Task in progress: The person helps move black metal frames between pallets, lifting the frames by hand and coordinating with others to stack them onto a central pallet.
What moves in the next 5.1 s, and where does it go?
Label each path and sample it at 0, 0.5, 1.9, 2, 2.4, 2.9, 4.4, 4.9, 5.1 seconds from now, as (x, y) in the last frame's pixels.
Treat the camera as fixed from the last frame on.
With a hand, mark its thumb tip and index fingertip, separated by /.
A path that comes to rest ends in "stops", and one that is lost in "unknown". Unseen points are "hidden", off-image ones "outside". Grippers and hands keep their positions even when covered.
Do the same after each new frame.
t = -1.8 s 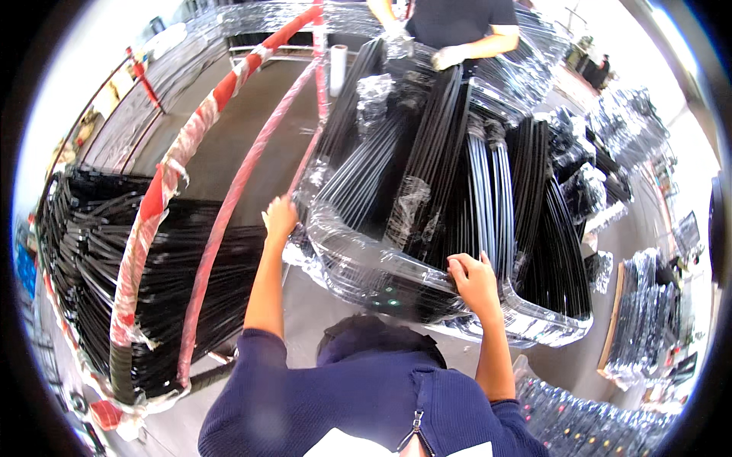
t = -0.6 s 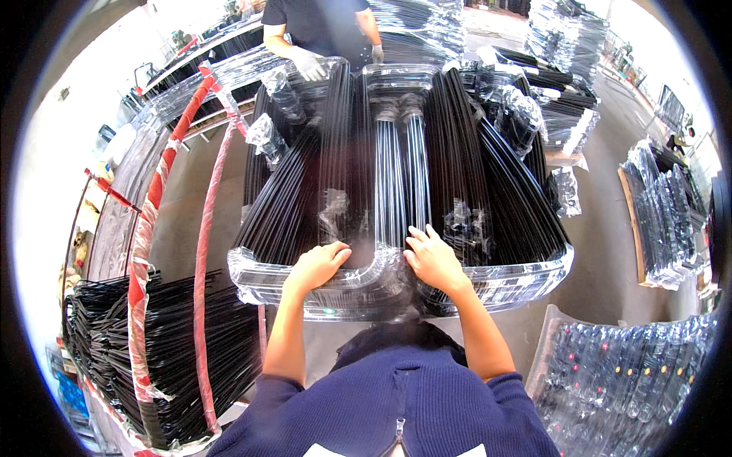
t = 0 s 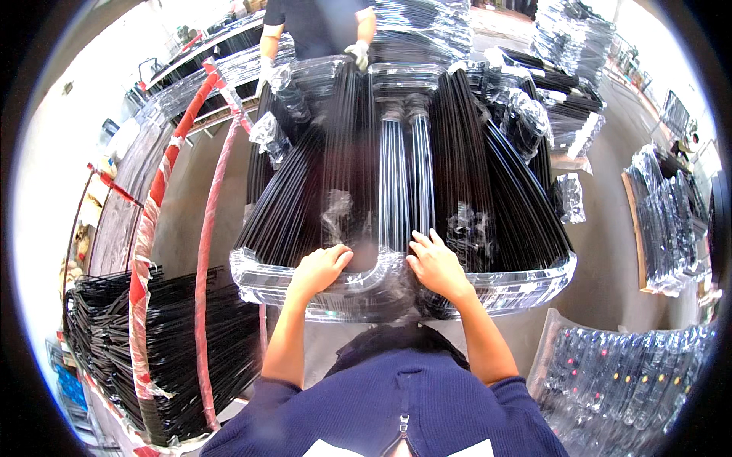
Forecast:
plastic-wrapped bundle of black metal frames: (318, 189) (317, 180) (313, 214) stops
left hand: (350, 257)/(346, 254) (349, 255)/(344, 248) (252, 310)/(247, 303) (258, 300)/(251, 293) (271, 267)/(257, 266) (250, 251)/(269, 260) (259, 263)/(278, 270) (266, 267)/(275, 274) (259, 266)/(278, 274)
right hand: (409, 260)/(415, 246) (410, 260)/(415, 247) (352, 255)/(343, 247) (340, 259)/(331, 251) (321, 275)/(312, 257) (287, 284)/(279, 260) (250, 237)/(259, 231) (272, 235)/(283, 230) (270, 235)/(281, 228)

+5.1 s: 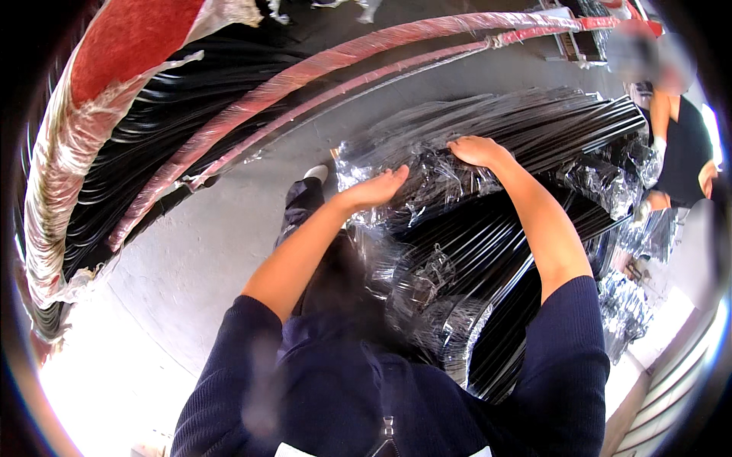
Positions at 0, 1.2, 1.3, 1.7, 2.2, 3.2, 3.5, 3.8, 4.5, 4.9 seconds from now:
plastic-wrapped bundle of black metal frames: (523, 336) (523, 336) (523, 336) (523, 336) (523, 336) (523, 336) (523, 336) (523, 336) (514, 352) (512, 359)
left hand: (408, 170)/(392, 172) (407, 218)/(385, 164) (417, 202)/(392, 153) (417, 173)/(399, 149) (539, 380)/(566, 373) unknown
right hand: (449, 144)/(457, 147) (467, 156)/(471, 143) (485, 174)/(483, 153) (514, 367)/(530, 344) outside outside outside (476, 407)/(482, 405) (465, 398)/(469, 391) (470, 408)/(471, 400)

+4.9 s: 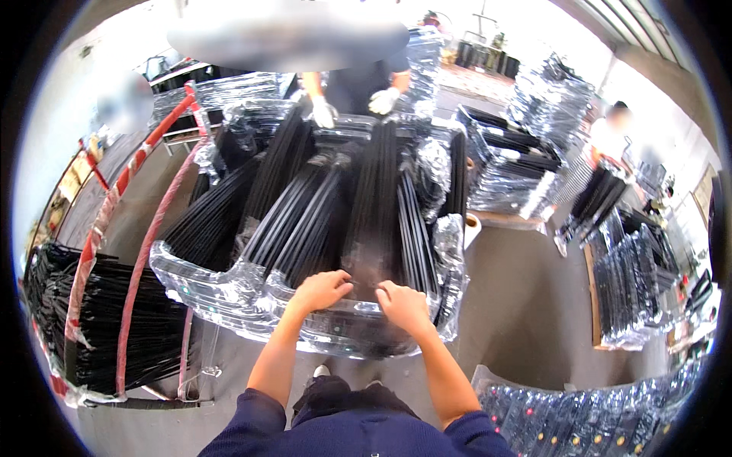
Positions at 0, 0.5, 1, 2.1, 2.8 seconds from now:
plastic-wrapped bundle of black metal frames: (366, 228) (357, 226) (358, 217) (343, 220) (351, 218)
left hand: (350, 286)/(347, 279) (348, 282)/(346, 282) (351, 286)/(350, 286) (308, 223)/(339, 222) (340, 286)/(334, 286)
right hand: (380, 291)/(384, 289) (383, 290)/(388, 285) (384, 289)/(391, 283) (419, 239)/(398, 236) (387, 287)/(388, 282)

